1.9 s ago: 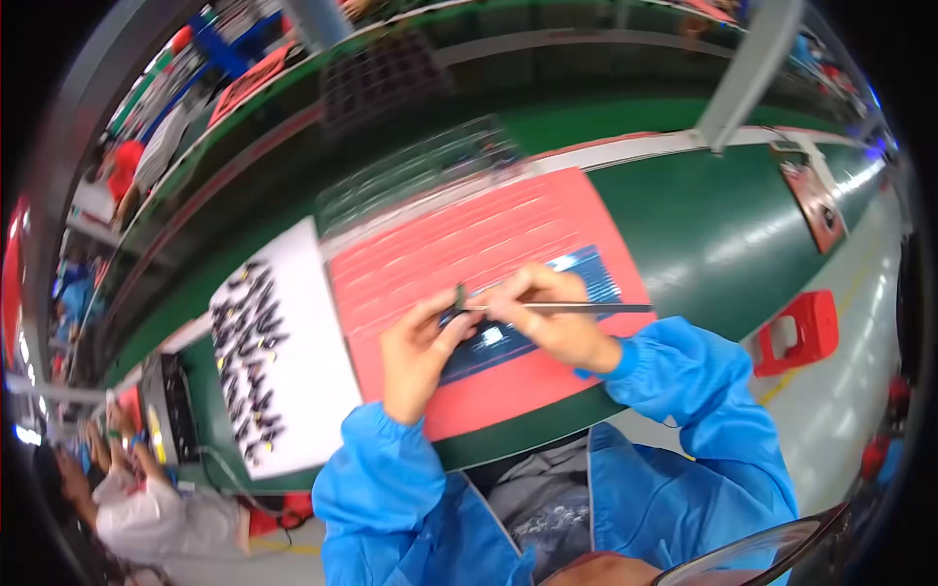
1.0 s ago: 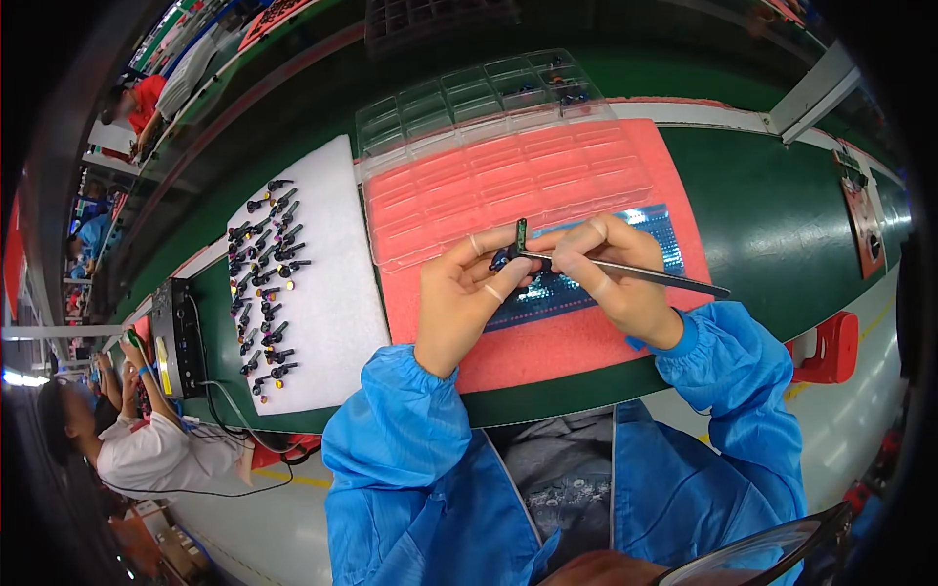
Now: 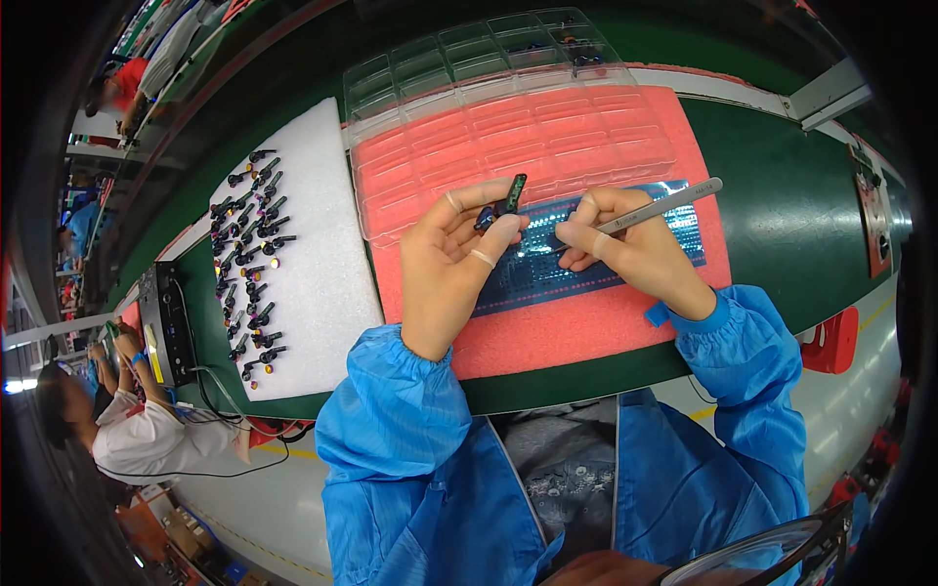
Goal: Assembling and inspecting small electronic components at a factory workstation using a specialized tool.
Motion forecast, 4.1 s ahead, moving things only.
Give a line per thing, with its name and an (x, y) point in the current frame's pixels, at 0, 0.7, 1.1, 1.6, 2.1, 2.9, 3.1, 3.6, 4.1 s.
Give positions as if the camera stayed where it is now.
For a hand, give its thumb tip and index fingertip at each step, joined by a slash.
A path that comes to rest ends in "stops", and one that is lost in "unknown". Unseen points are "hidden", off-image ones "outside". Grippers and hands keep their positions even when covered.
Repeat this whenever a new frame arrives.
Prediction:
metal tweezers: (642, 215) (638, 208) (631, 207) (630, 204) (629, 203) (596, 207) (598, 205) (602, 205) (613, 206)
black earbud assembly with yellow tip: (503, 207) (502, 205) (301, 251) (287, 257) (285, 261) (278, 268) stops
left hand: (512, 223)/(505, 186) (512, 217)/(507, 182) (306, 257)/(301, 242) (283, 267)/(284, 252) (283, 273)/(277, 255) (562, 64)/(571, 58) (560, 63)/(570, 52) (554, 50)/(566, 47) (534, 202)/(508, 206)
right hand: (563, 230)/(577, 240) (571, 220)/(578, 236) (569, 215)/(577, 231) (565, 214)/(573, 228) (560, 217)/(569, 228) (541, 228)/(550, 238) (544, 228)/(551, 238) (544, 223)/(556, 233) (547, 225)/(559, 232)

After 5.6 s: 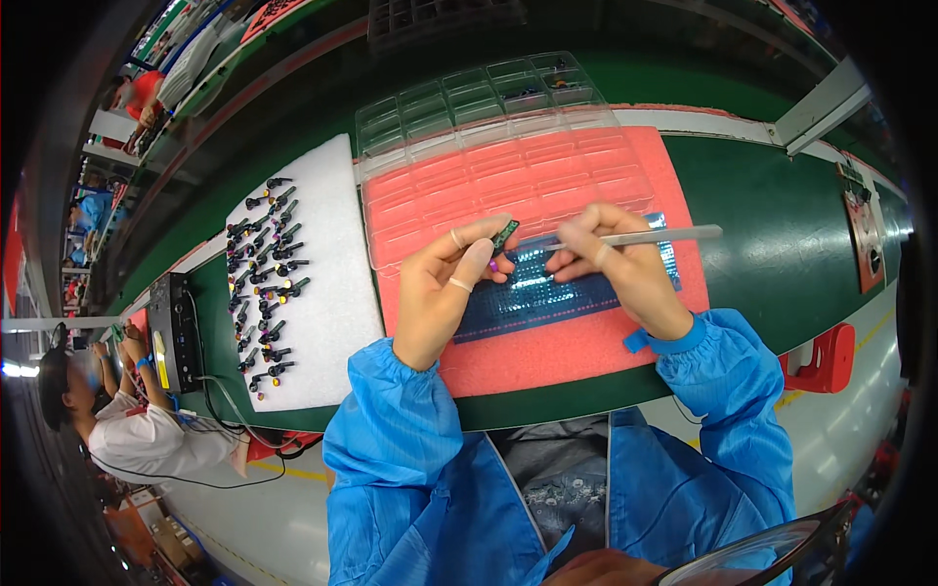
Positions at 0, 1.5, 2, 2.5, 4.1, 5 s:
metal tweezers: (633, 239) (641, 259) (642, 265) (622, 251) (634, 261) (630, 272)
black earbud assembly with purple tab: (498, 243) hidden (517, 258) (495, 237) hidden (521, 252)
right hand: (567, 230)/(570, 244) (584, 241)/(585, 252) (583, 244)/(583, 250) (548, 268)/(560, 277) (574, 246)/(575, 258) (568, 259)/(568, 264)

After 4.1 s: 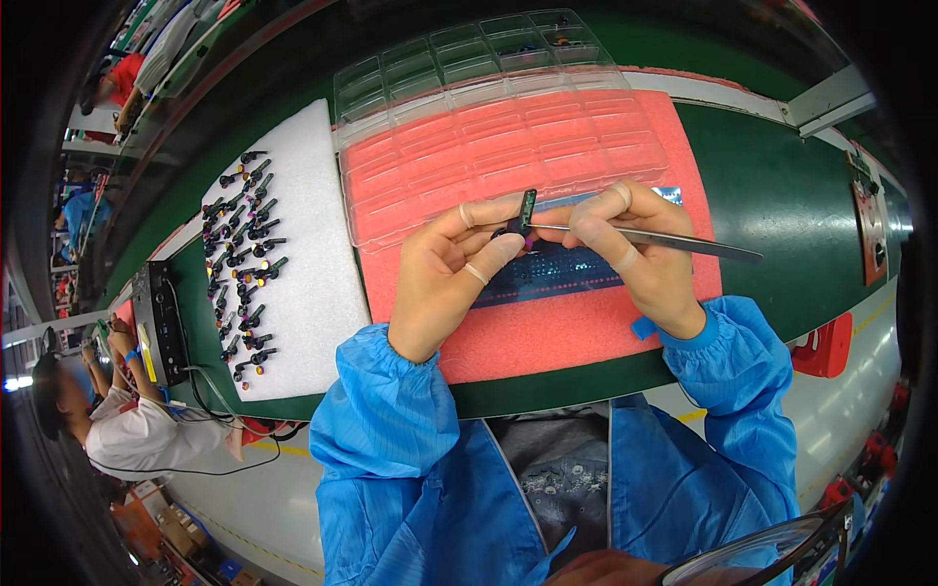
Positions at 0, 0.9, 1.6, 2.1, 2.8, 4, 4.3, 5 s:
metal tweezers: (651, 239) (645, 252) (639, 262) (641, 255) (638, 225) (624, 216) (623, 214) (595, 209)
black earbud assembly with purple tab: hidden (520, 223) (519, 224) (518, 224) (401, 234) (280, 287) (278, 290) hidden
right hand: (583, 219)/(583, 233) (575, 234)/(575, 239) (570, 242)/(573, 241) (570, 237)/(573, 236) (574, 205)/(571, 216) (564, 204)/(566, 214) (558, 203)/(562, 214) (529, 217)/(533, 222)

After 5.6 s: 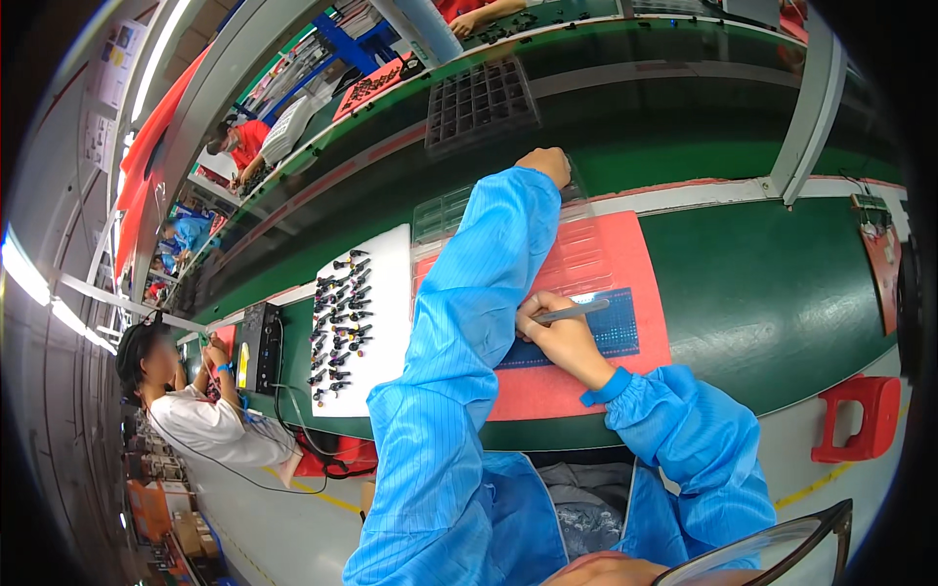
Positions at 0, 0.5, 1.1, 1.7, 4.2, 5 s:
black earbud assembly with purple tab: hidden (515, 144) (473, 308) (477, 313) (492, 324) (495, 325)
left hand: (564, 169)/(559, 167) (521, 147)/(522, 127) (478, 313)/(480, 293) (475, 311)/(487, 297) (496, 332)/(501, 313) (499, 333)/(501, 312)
right hand: (517, 319)/(523, 324) (516, 323)/(521, 326) (526, 322)/(534, 328) (527, 332)/(538, 339) (531, 317)/(535, 322) (532, 316)/(534, 320)

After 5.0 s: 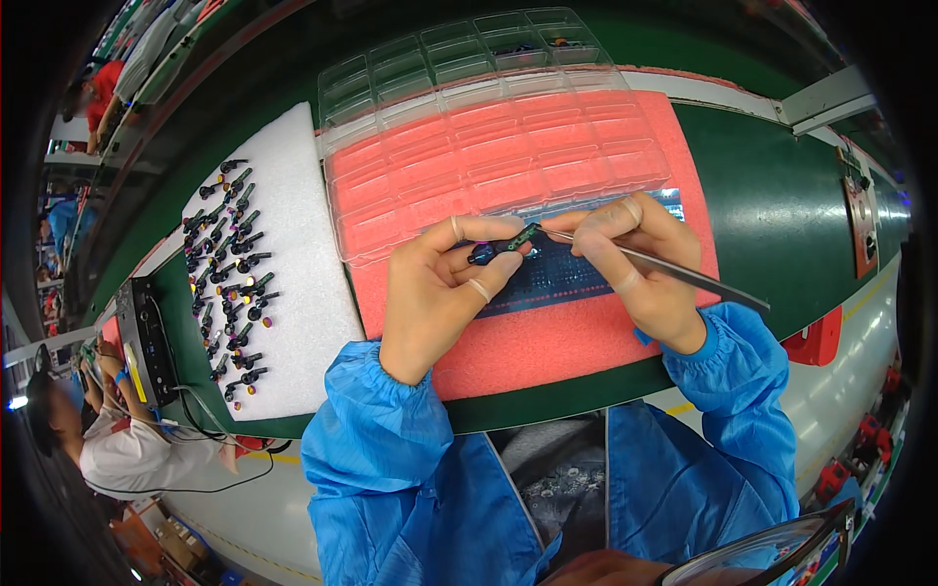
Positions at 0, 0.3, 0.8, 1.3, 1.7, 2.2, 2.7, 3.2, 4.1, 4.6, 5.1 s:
metal tweezers: (660, 265) (636, 249) (629, 249) (645, 233) (650, 254) (648, 262) (646, 263) (645, 263) (645, 283) (640, 288) (641, 281)
left hand: (512, 259)/(511, 225) (507, 251)/(504, 213) (500, 247)/(495, 206) (498, 248)/(498, 203) (509, 257)/(508, 214) (520, 262)/(519, 225) unknown
right hand: (590, 236)/(592, 242) (556, 257)/(568, 262) (546, 261)/(558, 263) (566, 233)/(570, 242) (585, 236)/(589, 247) (577, 250)/(580, 256) (577, 249)/(578, 254) (573, 251)/(576, 252) (565, 267)/(573, 263) (561, 273)/(566, 267) (566, 263)/(571, 258)

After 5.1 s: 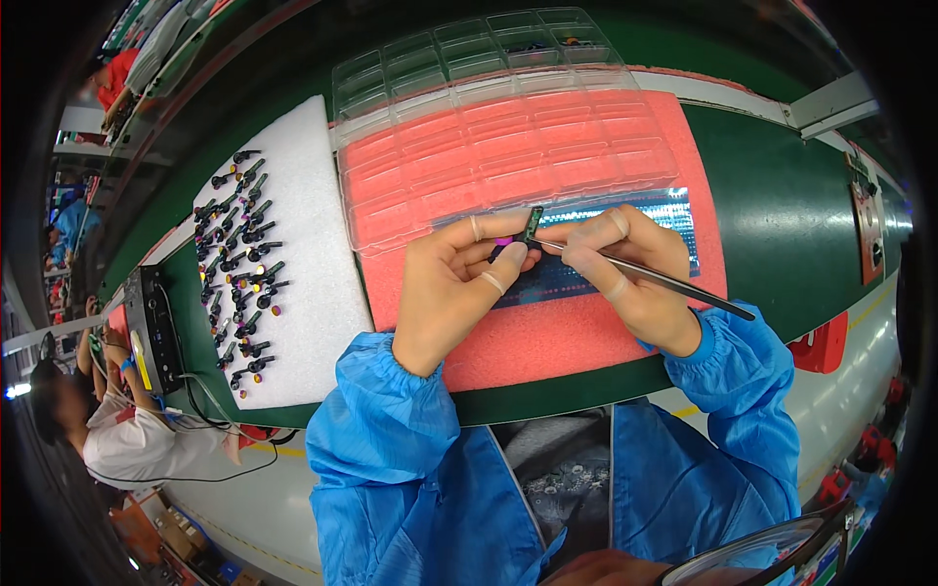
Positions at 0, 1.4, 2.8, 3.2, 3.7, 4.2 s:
metal tweezers: (648, 275) (639, 242) (602, 234) stops
black earbud assembly with purple tab: (525, 237) (282, 316) hidden hidden hidden hidden
left hand: (520, 251)/(527, 216) (285, 325)/(282, 311) (579, 48)/(556, 41) (542, 41)/(542, 36) (525, 32)/(533, 30) outside/(534, 13)
right hand: (574, 256)/(579, 252) (570, 222)/(570, 225) (543, 234)/(551, 235) stops

